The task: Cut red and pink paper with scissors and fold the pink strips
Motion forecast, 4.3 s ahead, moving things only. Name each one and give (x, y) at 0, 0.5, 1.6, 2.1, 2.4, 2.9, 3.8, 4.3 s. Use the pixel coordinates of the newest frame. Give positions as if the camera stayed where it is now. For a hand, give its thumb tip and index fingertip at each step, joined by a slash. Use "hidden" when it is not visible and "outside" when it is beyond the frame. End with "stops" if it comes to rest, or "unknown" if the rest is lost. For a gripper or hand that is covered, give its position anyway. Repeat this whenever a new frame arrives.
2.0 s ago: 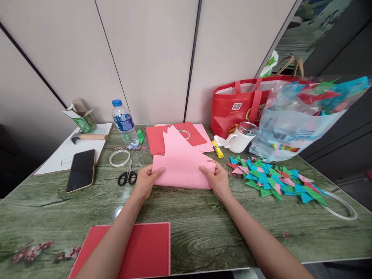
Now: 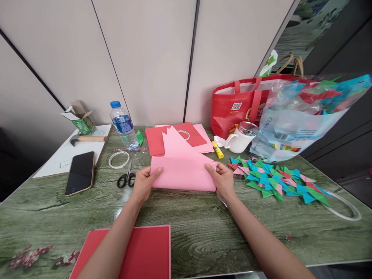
pink paper sheet: (183, 174) (183, 173) (182, 173) (182, 172) (182, 172) (183, 170) (179, 205) (183, 199)
left hand: (163, 170)/(164, 169) (162, 170)/(163, 169) (161, 169)/(162, 167) (162, 168)/(162, 166) (162, 168)/(162, 166) (164, 165)/(164, 163) (156, 204)/(156, 198) (152, 194)/(154, 178)
right hand: (207, 165)/(207, 165) (207, 166)/(206, 166) (207, 166)/(207, 166) (209, 164)/(210, 169) (209, 164)/(207, 164) (211, 161)/(209, 159) (208, 186)/(207, 186) (221, 181)/(220, 180)

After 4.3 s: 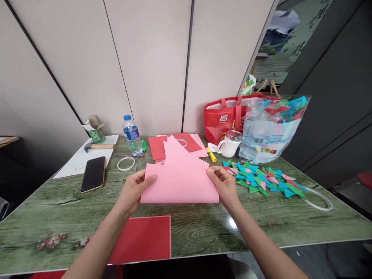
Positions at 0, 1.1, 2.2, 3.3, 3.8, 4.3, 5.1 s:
pink paper sheet: (180, 184) (182, 184) (181, 186) (180, 195) stops
left hand: (158, 176)/(159, 169) (153, 170)/(151, 165) (150, 169)/(146, 166) (159, 185)/(158, 188) (158, 182)/(160, 181) unknown
right hand: (208, 171)/(209, 172) (213, 172)/(213, 171) (216, 173)/(216, 171) (201, 182)/(201, 183) (201, 179)/(200, 177) (196, 179)/(193, 179) (182, 188)/(181, 188)

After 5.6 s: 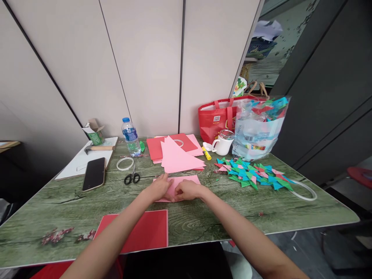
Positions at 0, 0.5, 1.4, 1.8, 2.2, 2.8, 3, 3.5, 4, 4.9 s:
pink paper sheet: (175, 188) (176, 190) (177, 189) (177, 189) (174, 190) (176, 188) (176, 188) (174, 185) (170, 178) (178, 167)
left hand: (173, 202)/(173, 183) (175, 205)/(173, 184) (176, 205)/(174, 184) (178, 203)/(174, 182) (164, 206)/(167, 182) (159, 206)/(163, 182) (158, 206)/(162, 182) (159, 195)/(161, 176) (156, 165)/(154, 169) (169, 168)/(172, 171)
right hand: (176, 199)/(178, 200) (186, 202)/(187, 202) (183, 184)/(179, 179) (183, 185)/(179, 179) (183, 185)/(180, 179) (203, 185)/(199, 180) (207, 192)/(203, 187) (207, 187)/(206, 187) (200, 163)/(196, 166) (187, 161)/(188, 157)

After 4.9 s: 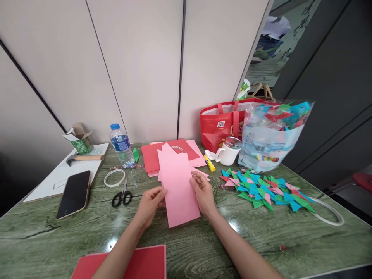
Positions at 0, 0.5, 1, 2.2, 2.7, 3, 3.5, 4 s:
pink paper sheet: (180, 190) (170, 180) (144, 187) (149, 190) (149, 203) stops
pink paper sheet with diagonal crease: (194, 171) (194, 171) (194, 171) (181, 170) (189, 171) (182, 183) (170, 196) (171, 200)
left hand: (169, 191)/(172, 193) (158, 183)/(158, 184) (138, 185)/(124, 173) (140, 186)/(139, 174) (152, 179)/(150, 174) (145, 176)/(151, 171) (156, 187)/(153, 180) (157, 196)/(157, 188)
right hand: (191, 179)/(191, 173) (183, 185)/(182, 179) (188, 187)/(184, 175) (192, 178)/(191, 176) (209, 174)/(204, 171) (207, 176)/(203, 175) (187, 183)/(188, 179) (195, 181)/(196, 177)

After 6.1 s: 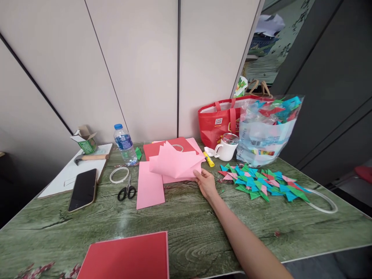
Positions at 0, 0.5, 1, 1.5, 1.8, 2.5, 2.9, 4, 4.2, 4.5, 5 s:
pink paper sheet with diagonal crease: (174, 164) (168, 172) (169, 173) (172, 178) (171, 182) stops
right hand: (195, 171)/(194, 169) (186, 179)/(188, 171) (189, 175)/(188, 178) (191, 173)/(192, 167) (188, 177)/(192, 165) (188, 176)/(190, 169) (190, 175)/(191, 176) (189, 176)/(191, 172) (189, 174)/(191, 171) (191, 172)/(192, 172) (192, 171)/(193, 171)

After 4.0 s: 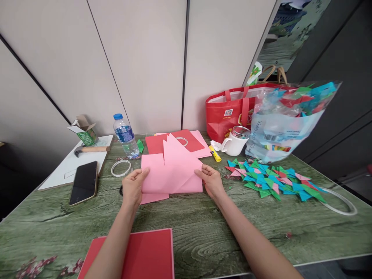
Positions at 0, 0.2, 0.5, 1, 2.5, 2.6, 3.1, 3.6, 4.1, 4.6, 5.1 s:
pink paper sheet with diagonal crease: (172, 179) (173, 179) (173, 179) (174, 179) (175, 180) (175, 180) (174, 181) (174, 180) (174, 181) (177, 183) (183, 203)
left hand: (150, 170)/(147, 171) (150, 169)/(147, 171) (150, 170)/(148, 170) (150, 169)/(147, 170) (151, 170)/(149, 171) (151, 170)/(149, 171) (152, 170)/(149, 171) (152, 170)/(148, 171) (152, 170)/(148, 170) (155, 173)/(151, 174) (160, 190)/(157, 194)
right hand: (196, 171)/(197, 167) (196, 170)/(197, 167) (198, 167)/(198, 167) (199, 167)/(199, 167) (200, 166)/(200, 166) (200, 166)/(200, 166) (199, 168)/(199, 166) (199, 168)/(199, 166) (199, 168)/(199, 166) (200, 168)/(199, 170) (207, 188)/(206, 190)

